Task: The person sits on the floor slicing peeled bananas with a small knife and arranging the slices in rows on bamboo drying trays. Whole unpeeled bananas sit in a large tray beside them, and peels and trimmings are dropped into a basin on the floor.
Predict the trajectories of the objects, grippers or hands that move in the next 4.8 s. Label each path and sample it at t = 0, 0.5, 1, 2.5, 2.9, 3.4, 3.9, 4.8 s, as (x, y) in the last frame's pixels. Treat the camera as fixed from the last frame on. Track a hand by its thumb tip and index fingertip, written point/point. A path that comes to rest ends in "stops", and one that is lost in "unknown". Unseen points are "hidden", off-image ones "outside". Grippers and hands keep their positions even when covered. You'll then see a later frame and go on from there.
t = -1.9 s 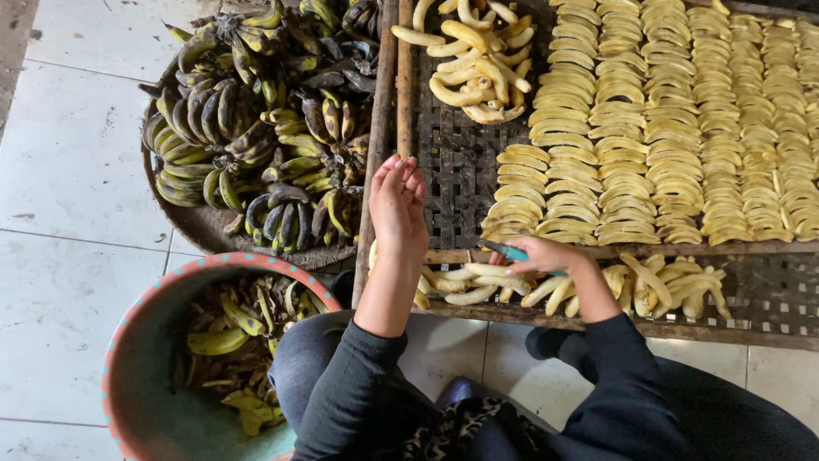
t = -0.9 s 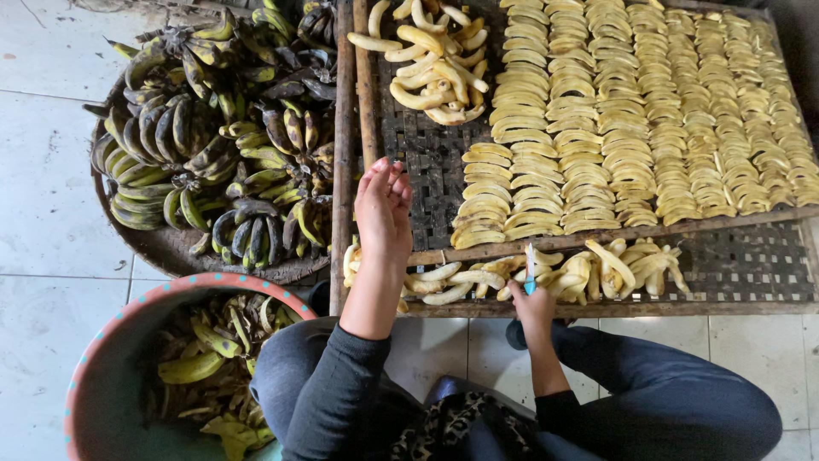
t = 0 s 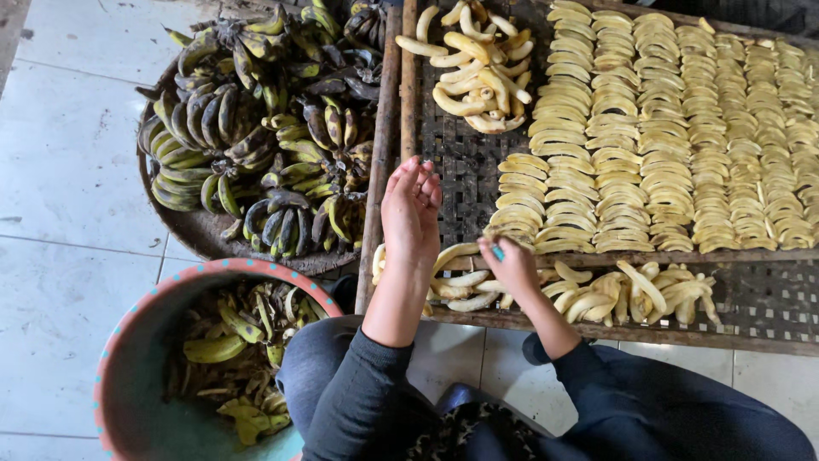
small knife with teal handle: (495, 250) (444, 241) (615, 255) (436, 107) (470, 135) (482, 235) (473, 249) hidden
short curved peeled banana: hidden hidden hidden (441, 100) (448, 138) (437, 221) (440, 204) (453, 213)
pale curved peeled banana: (454, 254) (437, 258) hidden hidden hidden hidden hidden hidden
left hand: (410, 164)/(413, 163) (405, 163)/(408, 162) (405, 165)/(407, 160) (394, 179)/(396, 175) (405, 171)/(397, 164) (381, 184)/(409, 166) (401, 164)/(418, 165) (421, 174)/(437, 176)
right hand: (477, 247)/(480, 241) (444, 265)/(440, 249) (588, 253)/(594, 262) (451, 112)/(444, 85) (452, 137)/(452, 122) (468, 250)/(458, 232) (478, 261)/(474, 226) (476, 237)/(467, 204)

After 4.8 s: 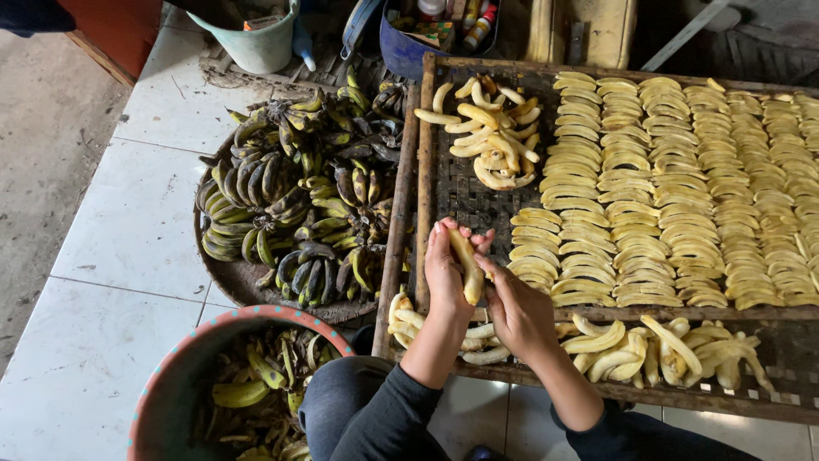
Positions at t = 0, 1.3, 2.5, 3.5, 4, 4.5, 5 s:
small knife with teal handle: hidden (490, 275) (480, 297) (484, 294) (517, 273) (478, 270) (513, 250)
short curved peeled banana: (468, 265) (463, 268) (437, 251) (458, 299) (468, 294) stops
left hand: (437, 228)/(452, 230) (456, 239)/(477, 229) (422, 221)/(425, 215) (446, 309)/(456, 293) (448, 275)/(444, 265) (422, 242)/(409, 241) (431, 233)/(424, 228)
right hand: (490, 289)/(480, 256) (499, 279)/(486, 265) (475, 314)/(471, 289) (492, 305)/(475, 287) (496, 277)/(493, 266) (461, 281)/(462, 277) (501, 255)/(495, 253)

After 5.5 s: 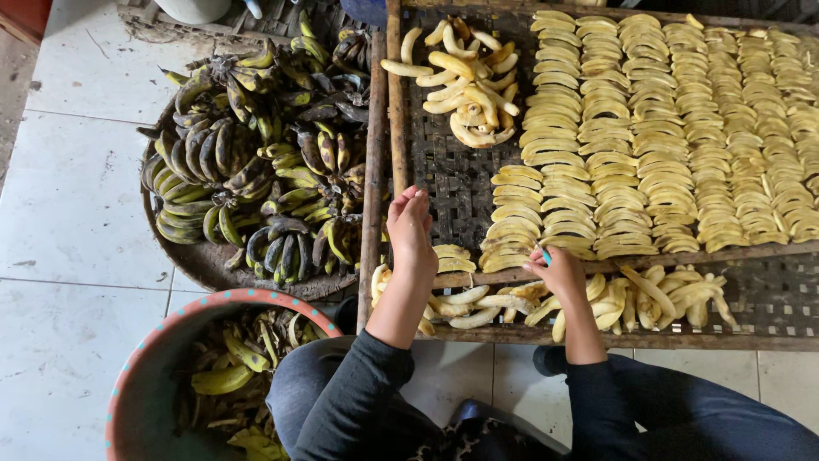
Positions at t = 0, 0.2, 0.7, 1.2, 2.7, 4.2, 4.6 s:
small knife with teal handle: (543, 254) (540, 255) (510, 251) (542, 232) (517, 235) (445, 300) (455, 283)
left hand: (419, 193)/(415, 192) (422, 194)/(418, 191) (424, 196)/(421, 193) (442, 212)/(441, 210) (488, 289)/(471, 263) (383, 174)/(387, 168) (376, 162)/(380, 156)
right hand: (523, 265)/(534, 258) (516, 266)/(533, 258) (495, 258)/(508, 245) (530, 238)/(530, 238) (506, 234)/(513, 229) (394, 305)/(395, 292) (413, 312)/(400, 298)

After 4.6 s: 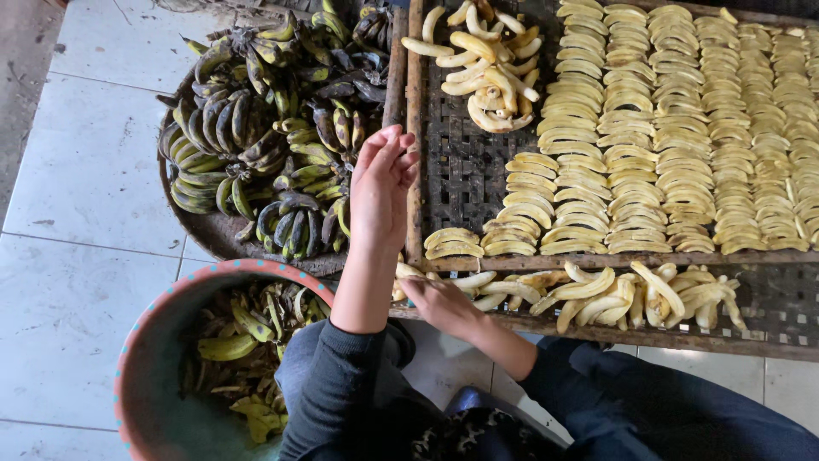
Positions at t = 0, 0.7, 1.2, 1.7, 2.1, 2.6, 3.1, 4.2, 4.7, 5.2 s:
small knife with teal handle: (460, 269) (484, 234) (465, 250) (447, 266) (434, 277) (511, 211) (480, 260) hidden (487, 225) (474, 209)
slender pale peeled banana: hidden hidden hidden (418, 262) (417, 268) (464, 203) (441, 207) (468, 226) (460, 241) (390, 202)
straight peeled banana: (409, 271) (463, 275) (434, 283) hidden hidden hidden hidden hidden hidden hidden
left hand: (390, 139)/(394, 133) (463, 184)/(444, 171) (430, 147)/(421, 136) (413, 142)/(414, 133) (414, 142)/(415, 134) (441, 157)/(450, 139) (404, 152)/(425, 164) (456, 179)/(479, 177) (455, 171)/(482, 160) (363, 169)/(363, 153)
right hand: (417, 295)/(405, 281) (466, 252)/(482, 224) (406, 259)/(405, 237) (402, 292)/(413, 273) (418, 283)/(427, 270) (486, 220)/(483, 203) (488, 269)/(483, 235) (489, 210)/(494, 184) (482, 242)/(472, 201) (460, 219)/(456, 212)

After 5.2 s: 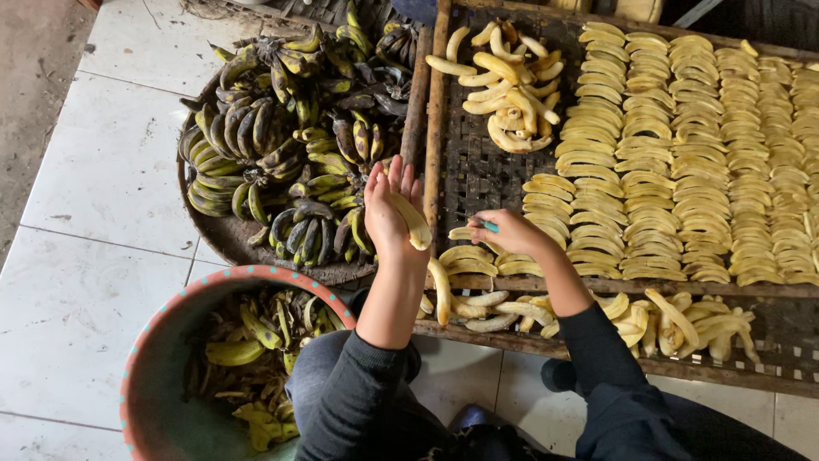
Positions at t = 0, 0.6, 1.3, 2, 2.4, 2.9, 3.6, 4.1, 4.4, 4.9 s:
small knife with teal handle: (486, 225) (471, 223) (483, 217) (449, 287) (500, 248) (506, 270) hidden hidden hidden hidden
slender pale peeled banana: (411, 219) (431, 226) (463, 233) (478, 236) (478, 236) (478, 236) hidden hidden hidden hidden
long yellow peeled banana: (440, 289) (440, 289) (440, 289) (437, 298) (466, 261) (461, 219) (470, 229) (475, 229) (479, 229) (488, 236)
left hand: (380, 181)/(381, 165) (409, 181)/(411, 169) (404, 175)/(389, 168) (410, 175)/(402, 170) (437, 171)/(431, 163) (413, 170)/(433, 154) (427, 174)/(444, 176) (433, 176)/(456, 179) (442, 176)/(462, 179) (464, 185)/(481, 187)
right hand: (471, 235)/(467, 227) (458, 230)/(463, 226) (468, 227)/(469, 221) (438, 287)/(455, 277) (471, 254)/(477, 261) (511, 278)/(510, 240) (496, 277)/(491, 245) (499, 253)/(489, 218) (499, 241)/(488, 208) (505, 217)/(497, 191)

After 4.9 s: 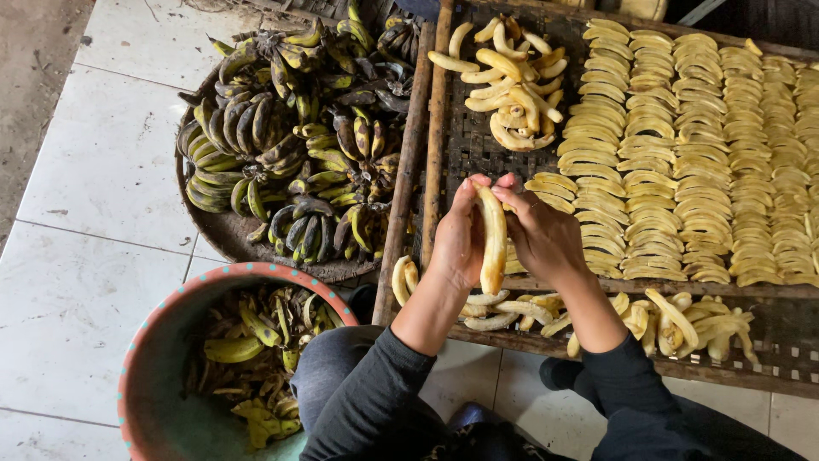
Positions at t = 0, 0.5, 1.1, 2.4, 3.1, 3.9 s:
small knife with teal handle: hidden (502, 186) (493, 238) (490, 205) (486, 207) (493, 203)
long yellow peeled banana: (494, 238) (486, 231) (471, 257) (453, 215) (454, 217) (466, 218)
left hand: (465, 183)/(483, 186) (458, 181)/(488, 167) (477, 191)/(499, 200) (425, 181)/(435, 169) (423, 183)/(434, 169) (429, 173)/(433, 160)
right hand: (507, 216)/(499, 190) (510, 193)/(513, 152) (514, 239)/(492, 223) (475, 221)/(493, 206) (471, 217)/(469, 200) (475, 207)/(470, 206)

